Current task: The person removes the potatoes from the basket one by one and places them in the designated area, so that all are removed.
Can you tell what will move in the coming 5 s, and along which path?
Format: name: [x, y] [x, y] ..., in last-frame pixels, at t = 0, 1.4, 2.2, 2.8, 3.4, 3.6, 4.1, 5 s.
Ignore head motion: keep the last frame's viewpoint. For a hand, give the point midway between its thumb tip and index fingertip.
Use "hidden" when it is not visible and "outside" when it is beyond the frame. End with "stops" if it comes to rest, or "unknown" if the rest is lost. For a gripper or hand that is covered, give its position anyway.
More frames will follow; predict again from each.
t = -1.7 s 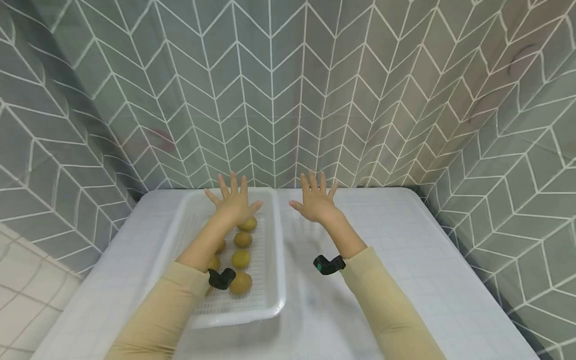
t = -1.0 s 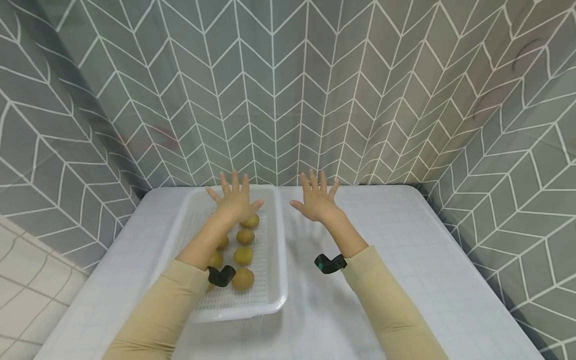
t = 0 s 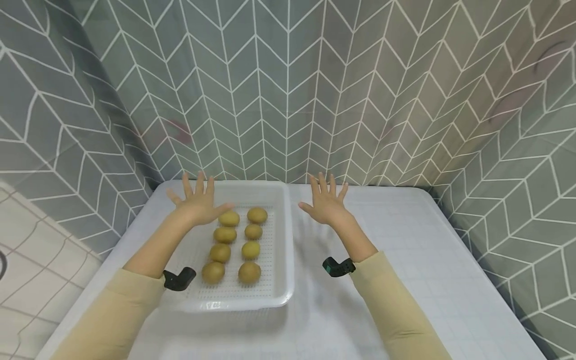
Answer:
left hand: [217, 190] [180, 237] [177, 266] stops
right hand: [304, 189] [303, 195] [296, 191] [278, 187] [261, 193] [254, 191] [229, 197] [196, 240]

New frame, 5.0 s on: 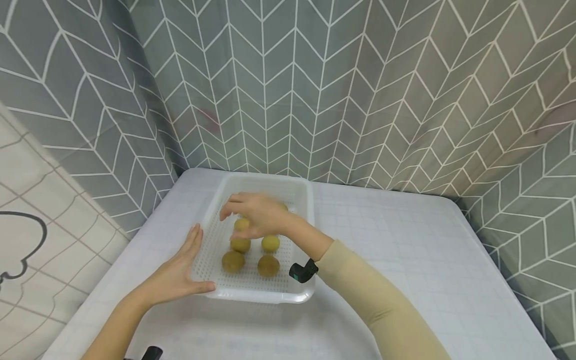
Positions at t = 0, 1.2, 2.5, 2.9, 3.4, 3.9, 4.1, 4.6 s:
round brownish-yellow potato: [233, 262] [233, 262] [230, 248] [235, 229] [243, 214] [251, 202] [256, 199] [271, 191]
right hand: [223, 230] [221, 267] [225, 256] [228, 239] [234, 222] [244, 208] [250, 205] [263, 197]

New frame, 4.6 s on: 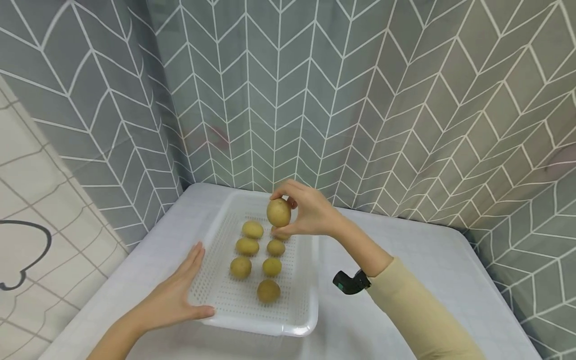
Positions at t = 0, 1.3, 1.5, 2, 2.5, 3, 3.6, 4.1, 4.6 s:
round brownish-yellow potato: [279, 212] [333, 208] [342, 208] [354, 213] [360, 222] [361, 229] [357, 241] [351, 240] [347, 240]
right hand: [271, 217] [326, 213] [335, 212] [348, 217] [354, 225] [355, 232] [351, 243] [344, 242] [339, 241]

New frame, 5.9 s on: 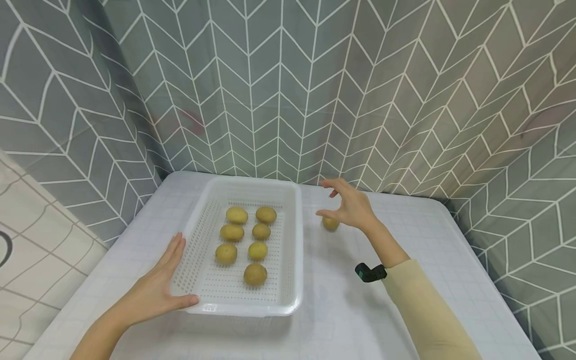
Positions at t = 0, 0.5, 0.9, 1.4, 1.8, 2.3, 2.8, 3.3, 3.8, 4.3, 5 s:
right hand: [318, 199] [304, 198] [292, 198] [270, 202] [254, 205] [233, 213] [219, 218] [216, 221] [209, 225] [206, 236] [211, 254]

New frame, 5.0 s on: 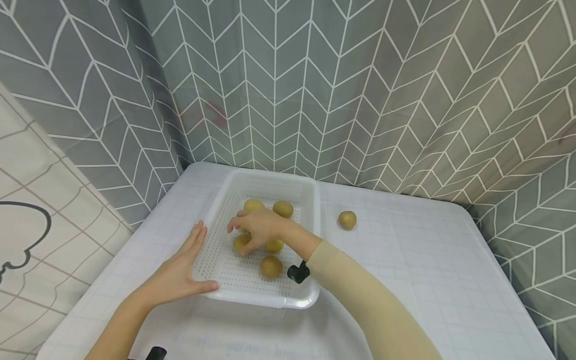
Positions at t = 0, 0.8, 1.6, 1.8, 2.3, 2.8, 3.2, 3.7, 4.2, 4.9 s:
round yellow potato: [242, 244] [241, 245] [238, 237] [237, 233] [237, 216] [239, 205] [246, 198] [259, 192] [267, 189] [279, 187]
right hand: [231, 245] [236, 251] [231, 243] [229, 238] [230, 221] [233, 208] [240, 202] [252, 196] [262, 192] [273, 190]

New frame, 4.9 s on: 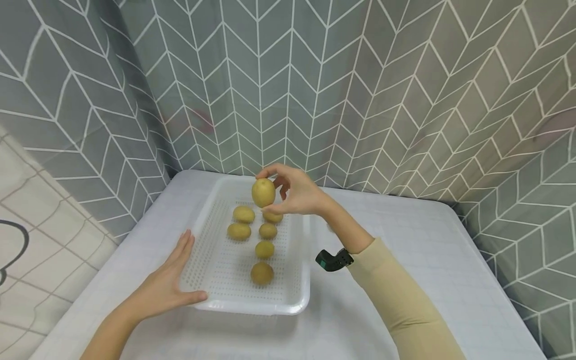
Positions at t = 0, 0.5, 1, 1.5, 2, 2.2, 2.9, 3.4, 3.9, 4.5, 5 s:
round yellow potato: [264, 192] [271, 189] [283, 187] [292, 187] [298, 186] [299, 185] [310, 184] [321, 184] [331, 184] [347, 185] [358, 186]
right hand: [259, 195] [266, 192] [279, 190] [289, 190] [294, 189] [296, 189] [306, 187] [319, 187] [328, 186] [345, 188] [357, 189]

